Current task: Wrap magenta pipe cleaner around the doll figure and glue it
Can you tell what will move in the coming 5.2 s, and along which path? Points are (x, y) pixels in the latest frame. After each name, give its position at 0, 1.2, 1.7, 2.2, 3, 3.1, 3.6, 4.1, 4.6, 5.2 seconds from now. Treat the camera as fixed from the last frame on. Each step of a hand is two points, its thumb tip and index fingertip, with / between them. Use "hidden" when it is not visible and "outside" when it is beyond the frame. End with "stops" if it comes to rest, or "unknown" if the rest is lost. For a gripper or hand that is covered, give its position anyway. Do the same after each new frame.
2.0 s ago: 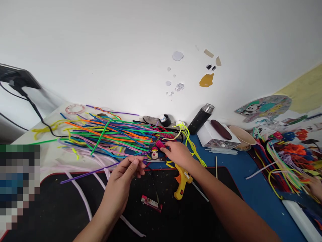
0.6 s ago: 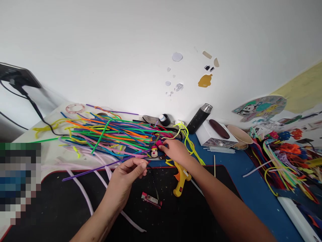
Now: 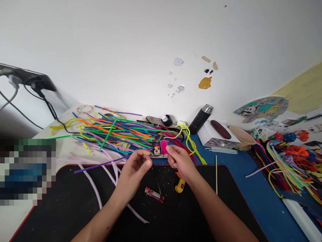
magenta pipe cleaner doll body: (164, 147) (157, 165) (157, 166) (156, 169) (156, 166) stops
left hand: (152, 158)/(150, 157) (159, 166)/(156, 160) (156, 165)/(156, 160) (156, 167)/(157, 163) (155, 164)/(155, 159) (156, 165)/(156, 161) (157, 165)/(157, 163) (154, 162)/(154, 159) (154, 162)/(156, 161) (154, 161)/(155, 162)
right hand: (166, 146)/(167, 153) (161, 164)/(158, 165) (164, 164)/(157, 178) (161, 169)/(157, 182) (156, 173)/(154, 175) (156, 172)/(155, 176) (155, 172)/(152, 174) (160, 170)/(157, 177) (158, 171)/(155, 175) (157, 171)/(156, 176)

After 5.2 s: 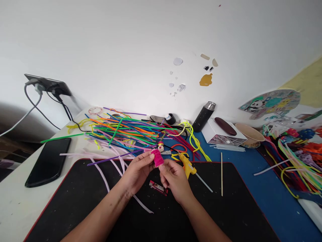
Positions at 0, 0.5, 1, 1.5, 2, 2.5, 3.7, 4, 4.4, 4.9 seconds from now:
left hand: (156, 154)/(157, 155) (157, 155)/(158, 157) (158, 156)/(157, 151) (158, 157)/(158, 155) (157, 156)/(157, 152) (157, 155)/(157, 152) (157, 156)/(158, 154) (158, 157)/(158, 148) (161, 160)/(161, 152) (161, 159)/(160, 155)
right hand: (159, 163)/(159, 169) (159, 164)/(159, 169) (164, 160)/(159, 164) (161, 161)/(157, 163) (160, 164)/(157, 163) (158, 166)/(156, 164) (163, 163)/(162, 169) (163, 164)/(163, 169) (163, 165)/(158, 168) (162, 166)/(158, 169)

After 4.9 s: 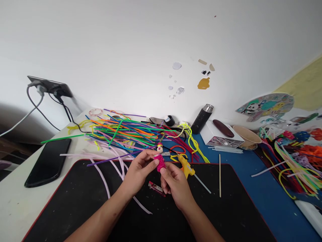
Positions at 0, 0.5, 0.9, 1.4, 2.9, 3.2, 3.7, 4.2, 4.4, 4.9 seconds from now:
magenta pipe cleaner doll body: (159, 163) (161, 162) (155, 156) (158, 155) (161, 160) stops
left hand: (160, 159)/(159, 155) (163, 164)/(163, 153) (155, 155)/(159, 148) (156, 155)/(156, 149) (165, 164)/(160, 159) stops
right hand: (161, 166)/(157, 170) (161, 168)/(158, 166) (168, 158)/(163, 162) (163, 148)/(158, 152) (164, 154)/(161, 157) (164, 155)/(161, 157) (162, 156)/(160, 158) stops

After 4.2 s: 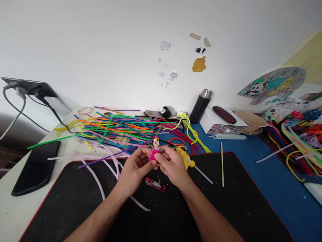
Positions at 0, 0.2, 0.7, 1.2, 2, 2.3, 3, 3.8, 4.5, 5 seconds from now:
magenta pipe cleaner doll body: (154, 156) (155, 156) (154, 156) (153, 156) (153, 155) (153, 152) (154, 151) (140, 144) (142, 145) (139, 144)
left hand: (158, 160)/(153, 156) (158, 160)/(153, 156) (158, 160)/(152, 157) (158, 159)/(152, 156) (158, 159)/(153, 154) (155, 157)/(151, 154) (155, 156)/(152, 153) (139, 143)/(136, 146) (142, 145)/(139, 148) (138, 143)/(137, 145)
right hand: (155, 152)/(155, 154) (155, 152)/(155, 154) (154, 153)/(155, 154) (153, 153)/(154, 154) (156, 151)/(155, 152) (155, 152)/(153, 152) (154, 154)/(153, 151) (161, 138)/(159, 133) (157, 144)/(158, 139) (163, 186)/(161, 179)

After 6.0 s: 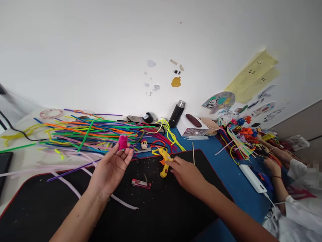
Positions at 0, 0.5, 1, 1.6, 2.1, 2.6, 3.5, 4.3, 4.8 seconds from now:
magenta pipe cleaner doll body: (123, 143) (126, 144) (128, 146) (131, 147) (128, 145) (131, 146) (130, 145) (135, 148) (140, 153)
small doll head with hat: (144, 145) (144, 145) (144, 145) (144, 145) (144, 145) (143, 145) (139, 149) (143, 153) (150, 146)
yellow hot glue gun: (166, 161) (176, 161) (186, 158) stops
left hand: (119, 145)/(121, 141) (124, 146)/(126, 143) (127, 145)/(126, 145) (130, 146)/(129, 147) (128, 144)/(127, 146) (129, 144)/(130, 146) (127, 145)/(127, 145) (133, 148)/(134, 148) (140, 152)/(137, 152)
right hand: (173, 170)/(163, 163) (172, 173)/(170, 170) (150, 183)/(150, 180) (165, 159)/(165, 163) (149, 141)/(149, 141) (140, 145)/(142, 141) (135, 149)/(138, 144) (146, 147)/(142, 149) (153, 141)/(151, 141)

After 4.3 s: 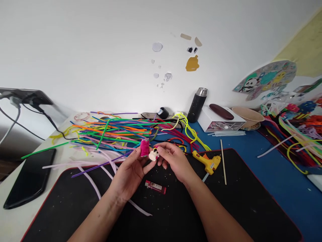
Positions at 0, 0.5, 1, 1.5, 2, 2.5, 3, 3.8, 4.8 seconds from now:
magenta pipe cleaner doll body: (145, 148) (150, 153) (156, 158) (156, 158) (157, 159) (158, 163) stops
small doll head with hat: (154, 154) (163, 145) (162, 146) (162, 148) (161, 148) (162, 149) stops
left hand: (143, 148)/(145, 147) (150, 153)/(149, 151) (156, 158)/(154, 155) (156, 157)/(154, 156) (158, 158)/(155, 156) (159, 160)/(156, 158) (161, 162)/(159, 158) stops
right hand: (156, 147)/(154, 148) (166, 140)/(165, 139) (165, 142)/(163, 139) (164, 143)/(163, 140) (165, 143)/(161, 139) (163, 144)/(160, 141) (162, 145)/(160, 142) (162, 145)/(160, 143) (160, 146)/(159, 143)

